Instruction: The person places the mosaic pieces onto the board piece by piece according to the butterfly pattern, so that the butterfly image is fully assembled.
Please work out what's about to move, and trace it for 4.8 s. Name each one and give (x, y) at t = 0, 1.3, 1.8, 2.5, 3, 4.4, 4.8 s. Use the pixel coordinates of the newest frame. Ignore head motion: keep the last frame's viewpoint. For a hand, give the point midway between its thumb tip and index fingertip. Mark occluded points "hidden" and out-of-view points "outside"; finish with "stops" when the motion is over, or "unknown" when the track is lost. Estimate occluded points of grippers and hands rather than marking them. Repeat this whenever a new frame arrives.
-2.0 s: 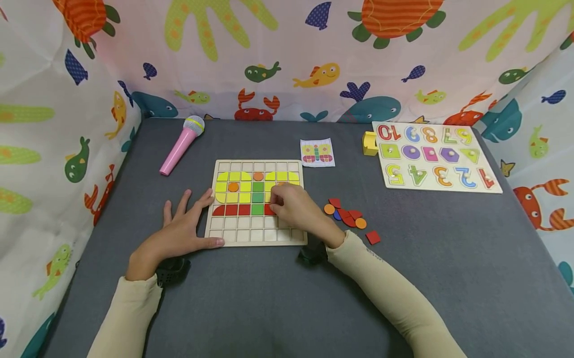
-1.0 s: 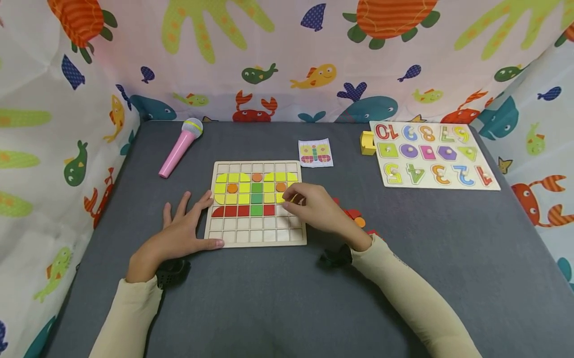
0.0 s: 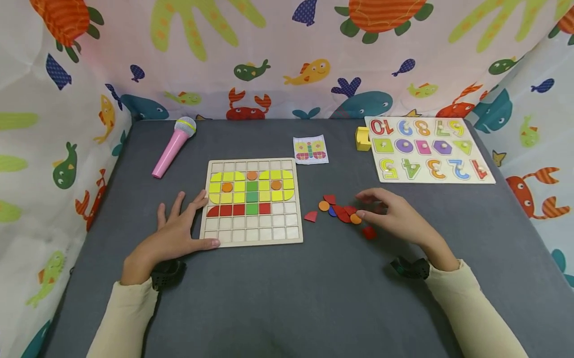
red square tile: (369, 232) (369, 232) (368, 232) (366, 230) (337, 215) (276, 209) (276, 209)
right hand: (358, 206) (366, 227) (368, 235) (366, 230) (338, 213) (279, 206) (279, 206)

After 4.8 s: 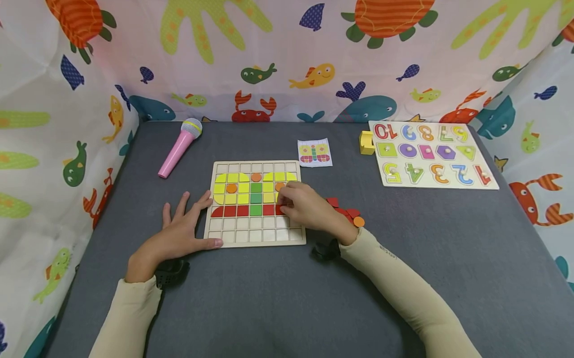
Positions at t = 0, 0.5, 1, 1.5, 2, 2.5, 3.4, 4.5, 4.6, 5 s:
red quarter-circle tile: (333, 202) (333, 202) (333, 202) (332, 201) (332, 201) (332, 200) (323, 196) (292, 209) stops
right hand: (283, 207) (282, 208) (288, 205) (317, 194) (325, 197) (332, 201) (320, 197) (297, 209) (296, 209) (310, 200)

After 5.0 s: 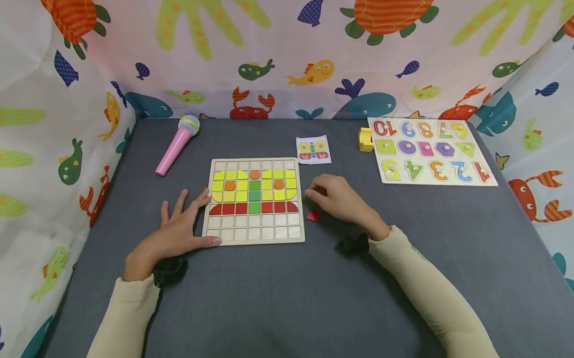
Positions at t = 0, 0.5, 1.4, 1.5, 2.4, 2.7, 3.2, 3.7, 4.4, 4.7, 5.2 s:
red quarter-circle tile: hidden (340, 209) (322, 212) (322, 212) (213, 220) stops
orange round tile: (325, 206) (325, 206) (325, 206) (325, 206) (325, 206) (325, 206) (325, 206) (315, 203) (301, 200) (240, 210) (226, 221)
right hand: (309, 198) (341, 210) (322, 213) (322, 213) (214, 218) (211, 219) (213, 222) (271, 205) (301, 200) (245, 208) (228, 219)

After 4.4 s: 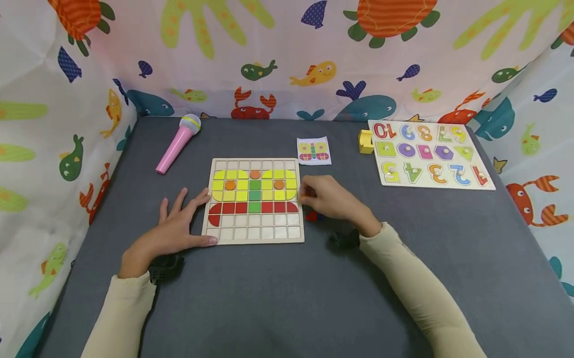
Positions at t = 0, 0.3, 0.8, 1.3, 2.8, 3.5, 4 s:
orange round tile: (301, 200) (240, 210) (227, 220) stops
red quarter-circle tile: (311, 216) (311, 216) (311, 216) hidden (241, 212) (239, 219) (240, 219)
right hand: (301, 201) (245, 207) (229, 218) (279, 205) (246, 210) (245, 212) (310, 211)

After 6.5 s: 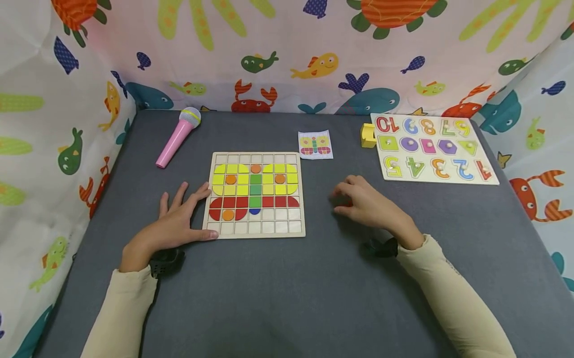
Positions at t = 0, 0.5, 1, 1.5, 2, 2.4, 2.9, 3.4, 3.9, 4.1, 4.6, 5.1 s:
red quarter-circle tile: hidden (336, 201) (286, 209) (269, 214) stops
orange round tile: (360, 215) (360, 215) (360, 215) (360, 215) (360, 215) (360, 215) (335, 214) (311, 212) (289, 211) (280, 214) stops
right hand: (334, 205) (334, 205) (288, 208) (270, 210) (268, 212) (283, 209) (347, 208) (350, 213) (292, 209) (282, 212) (283, 212) (337, 202)

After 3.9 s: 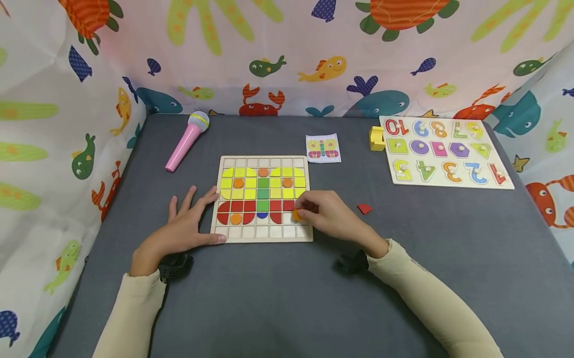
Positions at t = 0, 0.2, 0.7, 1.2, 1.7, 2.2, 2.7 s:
red quarter-circle tile: (364, 209) (364, 209) (364, 209) (361, 208) (358, 208) (326, 212) (302, 218)
right hand: (299, 213) (290, 215) (290, 215) (345, 206) (358, 209) (326, 210) (308, 215)

